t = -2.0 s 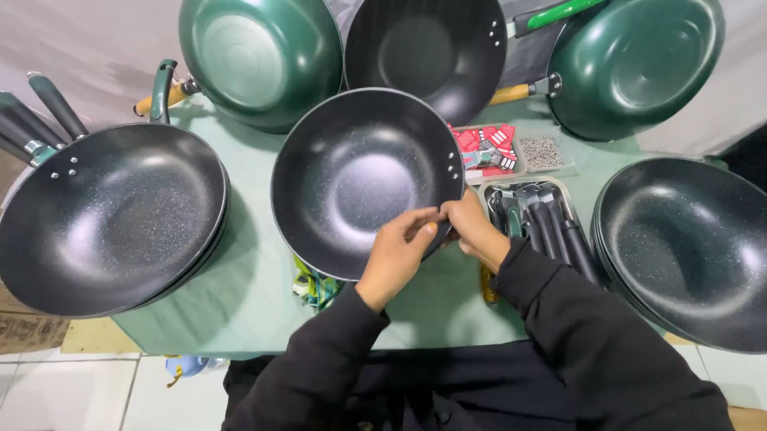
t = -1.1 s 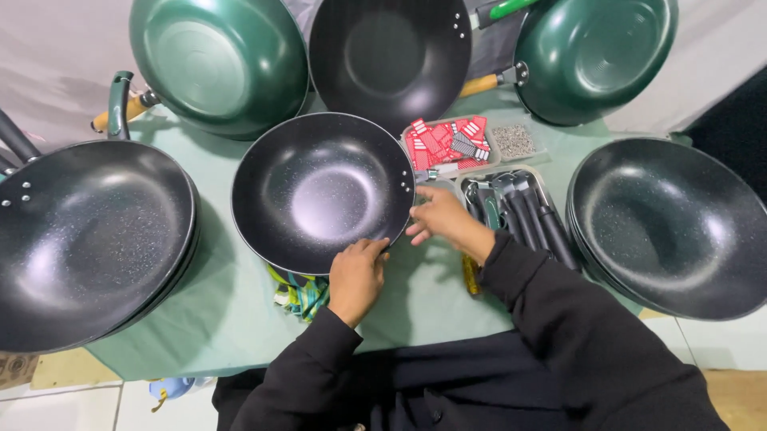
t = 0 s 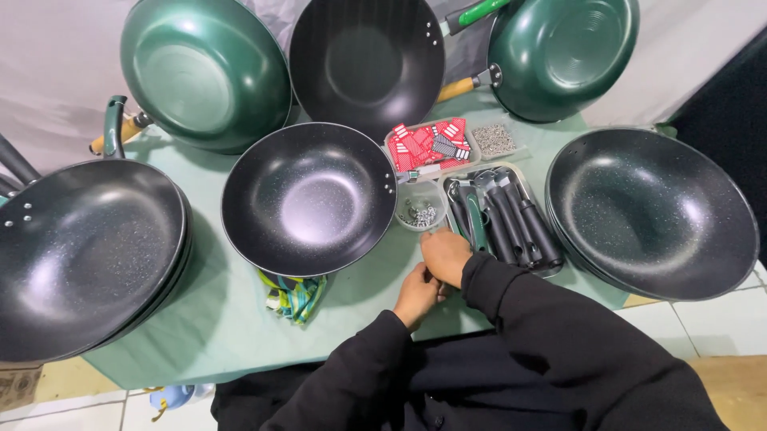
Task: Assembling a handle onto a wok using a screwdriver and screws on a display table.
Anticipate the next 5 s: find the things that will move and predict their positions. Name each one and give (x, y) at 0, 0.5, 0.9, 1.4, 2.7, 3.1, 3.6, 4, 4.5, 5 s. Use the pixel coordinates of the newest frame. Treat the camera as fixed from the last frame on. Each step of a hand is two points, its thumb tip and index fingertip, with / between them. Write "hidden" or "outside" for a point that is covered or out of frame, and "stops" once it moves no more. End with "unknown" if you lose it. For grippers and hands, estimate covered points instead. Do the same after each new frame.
yellow-handled screwdriver: (447, 272) (447, 272) (444, 317) (424, 307) (423, 300) (398, 267) (338, 206) (345, 203) (338, 200) (333, 191)
left hand: (440, 276)/(440, 270) (448, 290)/(439, 276) (443, 308)/(436, 292) (426, 300)/(417, 288) (429, 301)/(416, 287) (403, 264)/(392, 248) (344, 217)/(338, 202) (344, 217)/(341, 202) (338, 215)/(337, 202) (330, 206)/(332, 191)
right hand: (429, 248)/(436, 244) (431, 254)/(439, 263) (420, 274)/(428, 280) (407, 267)/(415, 275) (430, 193)/(438, 201) (424, 176)/(426, 166) (403, 174)/(404, 157) (394, 176)/(395, 166) stops

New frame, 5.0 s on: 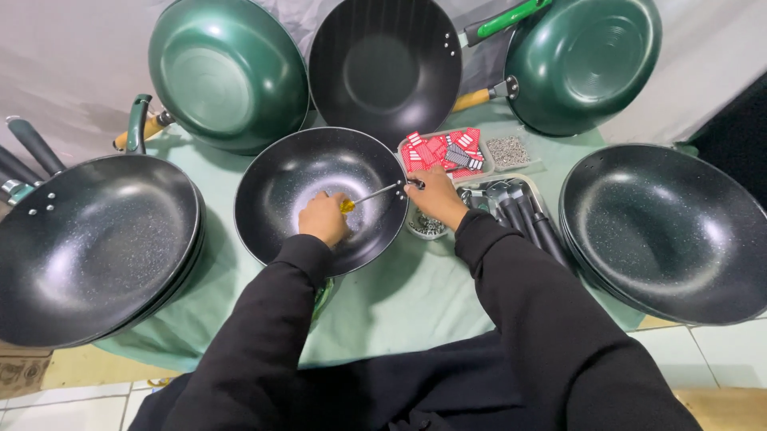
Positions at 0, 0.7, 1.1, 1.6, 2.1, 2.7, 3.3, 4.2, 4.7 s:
yellow-handled screwdriver: (349, 206) (344, 191) (346, 196) (346, 194) (347, 195) (349, 193) (350, 190) (348, 192) (349, 197)
left hand: (343, 218)/(346, 203) (336, 202)/(341, 185) (338, 205)/(344, 191) (338, 203)/(346, 190) (339, 204)/(348, 190) (342, 205)/(336, 193) (342, 203)/(335, 188) (339, 203)/(333, 188) (337, 209)/(335, 196)
right hand: (407, 188)/(408, 177) (404, 196)/(410, 181) (406, 197)/(411, 183) (409, 195)/(412, 182) (409, 194)/(412, 182) (407, 194)/(411, 183) (408, 192)/(412, 182) (410, 184)/(418, 195) (412, 185)/(412, 185)

